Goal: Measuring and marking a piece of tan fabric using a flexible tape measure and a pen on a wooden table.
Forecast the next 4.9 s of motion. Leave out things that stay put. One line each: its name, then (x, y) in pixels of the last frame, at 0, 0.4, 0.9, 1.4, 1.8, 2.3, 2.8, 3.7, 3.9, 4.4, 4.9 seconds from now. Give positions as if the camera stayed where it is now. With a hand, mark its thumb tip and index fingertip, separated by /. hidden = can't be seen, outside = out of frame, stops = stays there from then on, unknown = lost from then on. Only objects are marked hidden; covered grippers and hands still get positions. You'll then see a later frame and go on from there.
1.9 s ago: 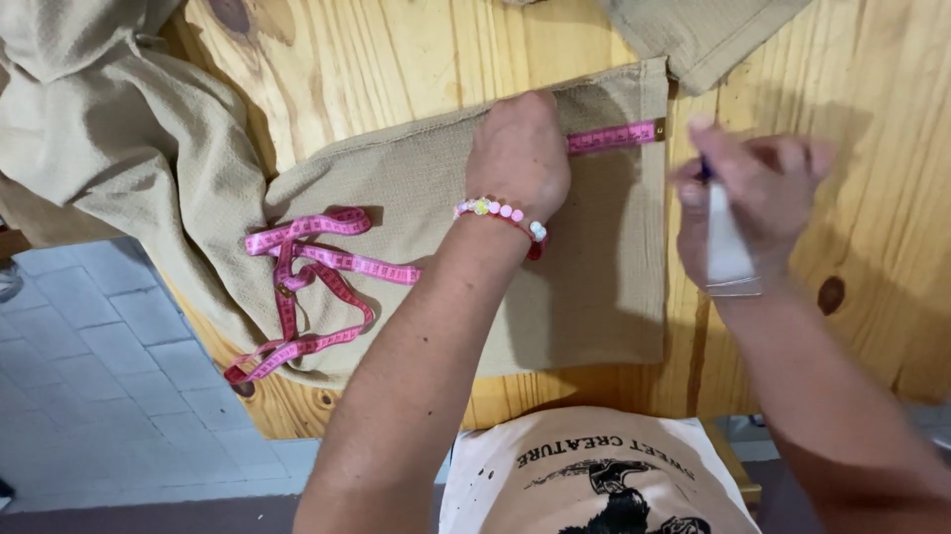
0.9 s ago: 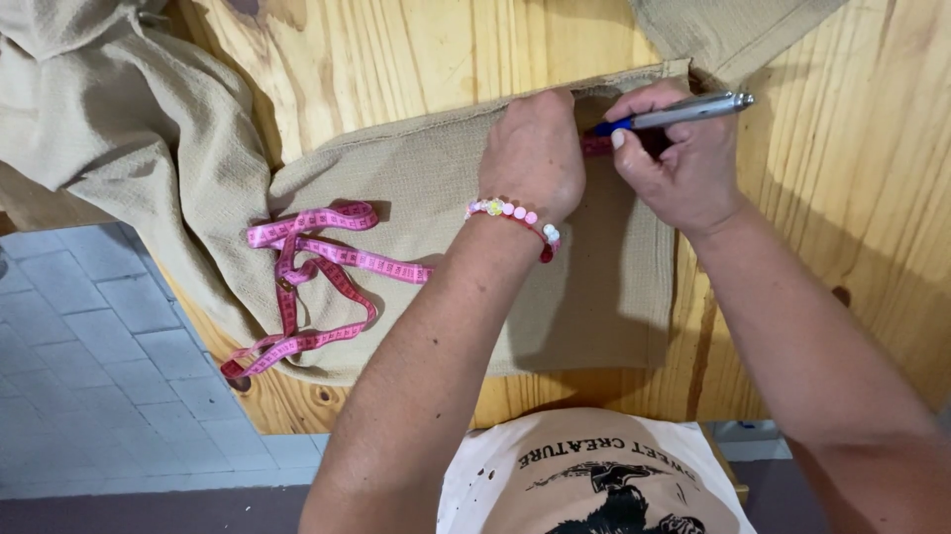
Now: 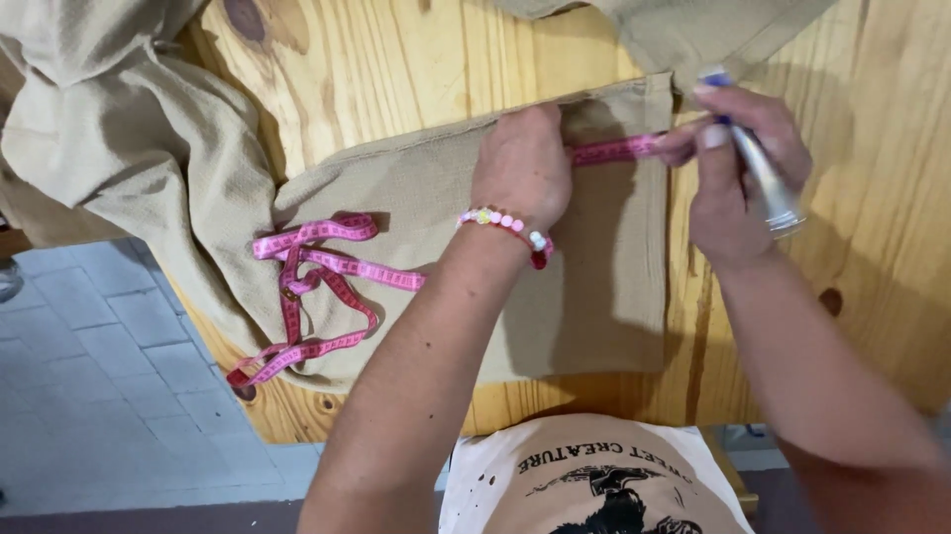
silver and blue pen: (752, 153) (718, 150) (726, 136) (719, 94) (718, 97) (702, 100) (700, 96) (716, 102) (713, 107) (717, 105) (701, 111)
left hand: (556, 144)/(564, 160) (566, 160)/(555, 160) (544, 138)/(553, 148) (554, 120)/(552, 128) (553, 118)/(552, 126) (552, 112)/(548, 121) (545, 101)/(546, 119) (546, 107)/(543, 116) (551, 112)/(545, 119) stops
right hand: (713, 123)/(702, 101) (645, 145)/(707, 115) (671, 129)/(721, 105) (663, 97)/(719, 61) (662, 86)/(721, 63) (671, 95)/(697, 69) (670, 97)/(695, 64) (667, 100)/(703, 78) (665, 104)/(699, 76) (663, 96)/(703, 73) (663, 100)/(689, 81)

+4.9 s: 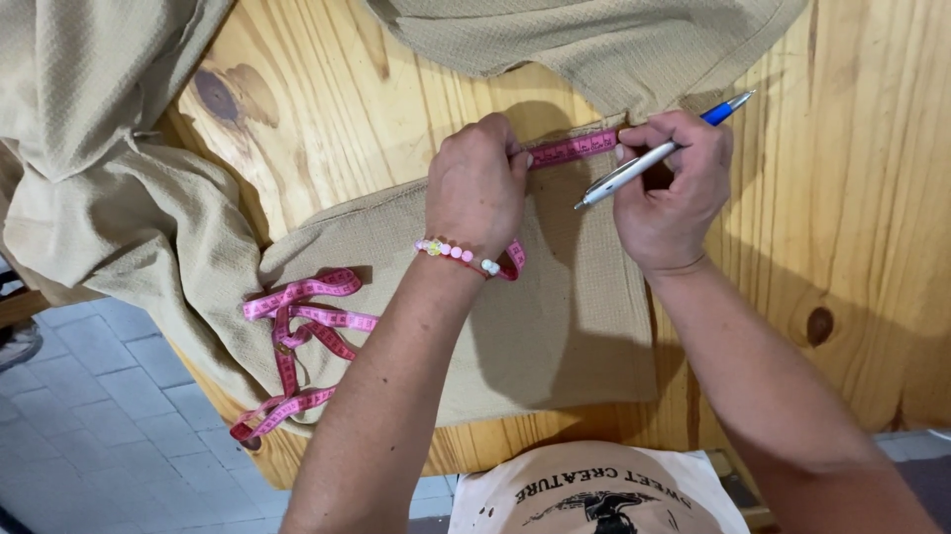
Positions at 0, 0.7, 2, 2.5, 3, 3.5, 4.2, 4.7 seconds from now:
pink tape measure: (342, 317) (338, 321) (337, 322) (336, 322) (338, 323) (329, 331) (458, 345) (560, 364)
silver and blue pen: (663, 151) (659, 149) (601, 134) (602, 138) (600, 141) (669, 183) (699, 441) (723, 465)
left hand: (522, 158)/(512, 166) (514, 152)/(515, 165) (487, 167)/(510, 160) (494, 162)/(512, 164) (487, 166)/(512, 164) (537, 160)/(527, 176) (573, 436)/(564, 436) (509, 338)/(505, 340)
right hand: (626, 141)/(646, 125) (622, 126)/(640, 126) (547, 145)/(545, 137) (547, 145)/(542, 136) (547, 147)/(542, 138) (612, 182)/(614, 142) (665, 444)/(676, 426) (682, 455)/(686, 443)

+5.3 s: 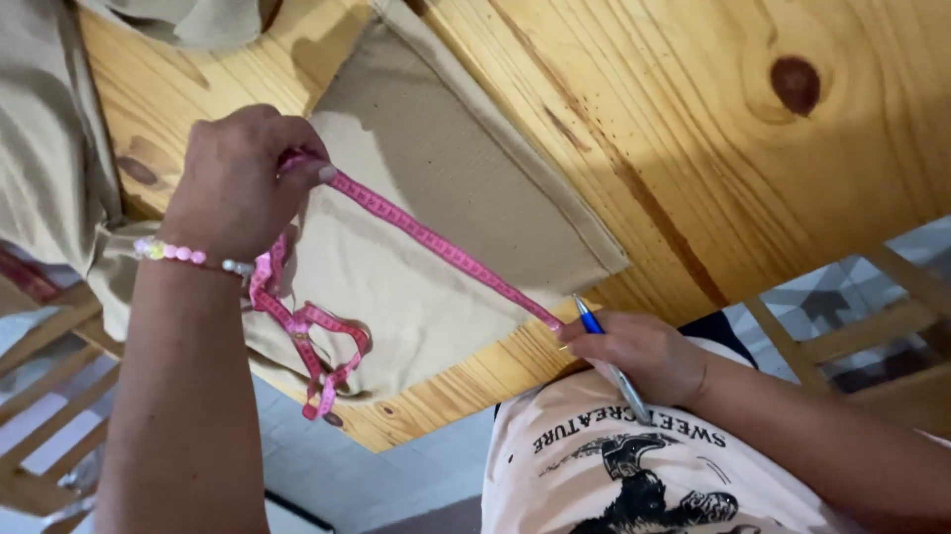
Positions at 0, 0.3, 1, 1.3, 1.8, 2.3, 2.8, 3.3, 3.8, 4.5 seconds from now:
pink tape measure: (394, 217) (399, 199) (410, 181) (419, 176) (414, 167) (417, 168) (418, 170) (427, 179) (433, 187) (443, 185)
silver and blue pen: (612, 363) (587, 362) (571, 347) (571, 339) stops
left hand: (330, 164)/(323, 165) (337, 140)/(329, 139) (351, 107)/(343, 109) (355, 103)/(339, 87) (361, 95)/(336, 60) (369, 98)/(326, 58) (364, 99)/(323, 54) (373, 106)/(336, 70) (366, 90)/(352, 105) (426, 155)/(349, 96)
right hand: (584, 363)/(570, 350) (557, 349)/(557, 344) (557, 331)/(551, 330) (556, 318)/(551, 319) (550, 316)/(547, 313) (548, 315)/(539, 309) (552, 315)/(542, 307) (554, 313)/(542, 303) (556, 317)/(550, 312) (573, 317)/(554, 314)

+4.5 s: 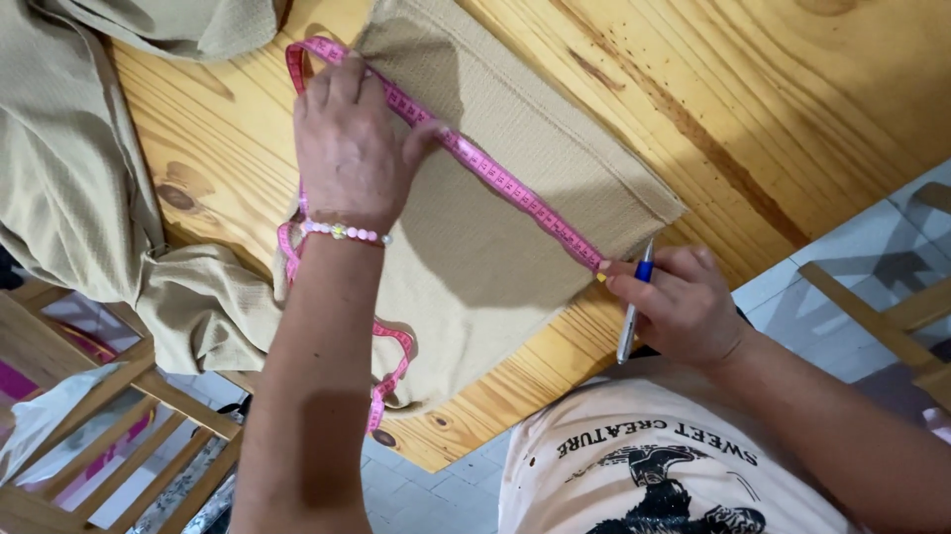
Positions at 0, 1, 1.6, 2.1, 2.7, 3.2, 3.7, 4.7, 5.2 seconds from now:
pink tape measure: (475, 159) (414, 118) (495, 171) (514, 187) (523, 198) stops
silver and blue pen: (635, 301) (634, 311) (650, 306) (740, 270) (678, 241) (660, 256) (657, 258) (670, 250) (662, 253)
left hand: (454, 132)/(371, 83) (446, 181)/(452, 140) (600, 292)/(597, 267) (605, 285)/(600, 266) (600, 275)/(595, 267) (590, 278)/(593, 270) stops
right hand: (634, 282)/(613, 282) (621, 290)/(610, 296) (636, 296)/(620, 299) (684, 285)/(655, 256) (625, 259)/(620, 246) (610, 267)/(607, 260) (607, 272)/(605, 259) (620, 276)/(618, 264) (614, 272)/(608, 263)

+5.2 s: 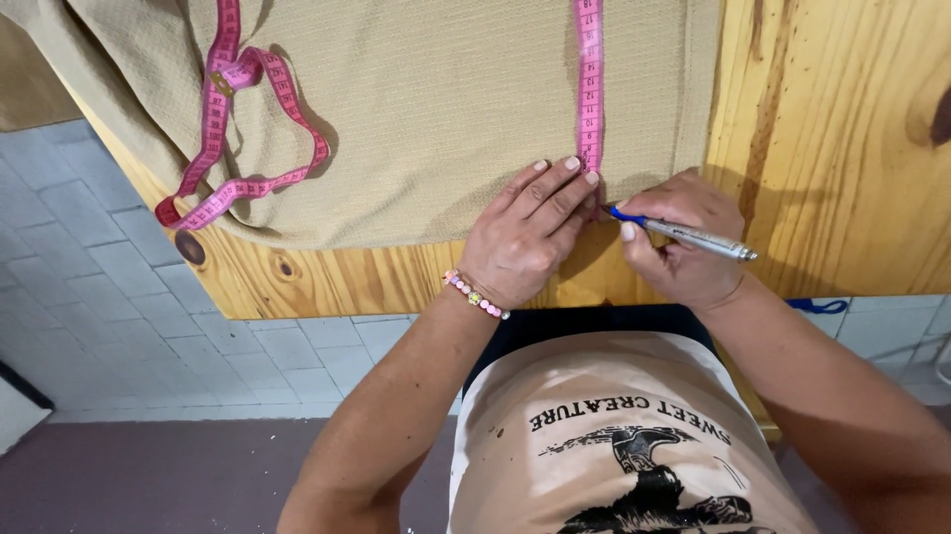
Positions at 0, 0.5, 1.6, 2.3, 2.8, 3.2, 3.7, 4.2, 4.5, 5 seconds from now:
pink tape measure: (590, 82) (590, 79) (591, 70) (589, 48) (591, 30) (582, 26) (571, 22) (581, 30) stops
silver and blue pen: (679, 231) (674, 235) (674, 257) (640, 269) stops
left hand: (592, 212)/(594, 203) (592, 210)/(596, 202) (592, 216)/(599, 200) (594, 210)/(599, 195) (606, 101)/(573, 85) (588, 104)/(572, 99) (584, 96)/(566, 87) (598, 83)/(578, 79) (594, 87)/(567, 81) (600, 94)/(596, 94)
right hand: (621, 221)/(619, 209) (616, 223)/(617, 209) (639, 233)/(622, 215) (615, 249)/(602, 244) (619, 241)/(604, 240) (621, 241)/(604, 239) (615, 240)/(606, 242) (621, 238)/(604, 240) (620, 239)/(605, 240) (624, 252)/(603, 239)

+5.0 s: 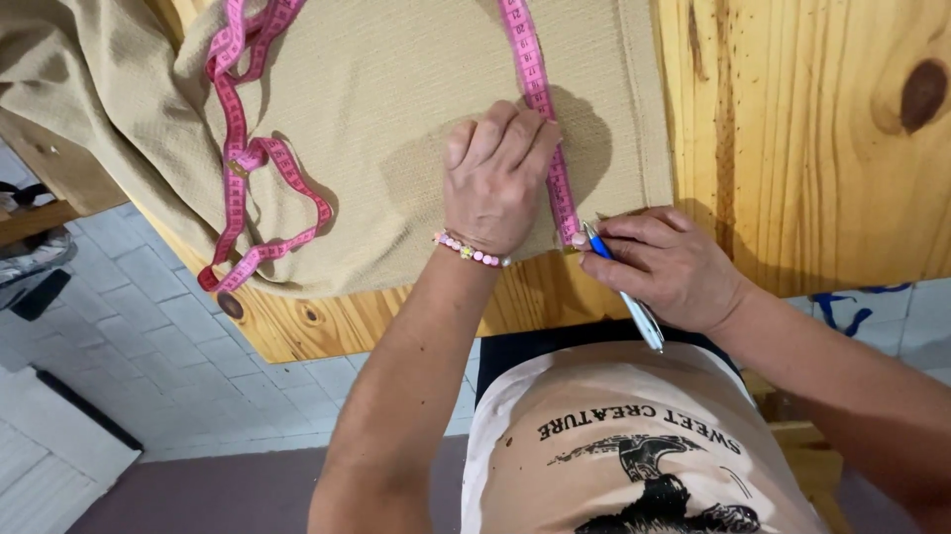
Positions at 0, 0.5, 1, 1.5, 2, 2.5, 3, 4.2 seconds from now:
silver and blue pen: (624, 288) (624, 286) (711, 277) (634, 197) (628, 193) (632, 179) (636, 161) (628, 135)
left hand: (559, 131)/(555, 133) (570, 203)/(550, 131) (563, 226)/(546, 133) (530, 195)/(548, 128) (531, 191)/(548, 127) (532, 187)/(548, 125) (531, 213)/(549, 127) (544, 219)/(552, 126)
right hand: (604, 272)/(585, 261) (602, 271)/(585, 263) (648, 265)/(622, 223) (601, 212)/(584, 203) (592, 213)/(581, 199) (592, 198)/(583, 186) (592, 178)/(583, 168) (585, 162)/(574, 156)

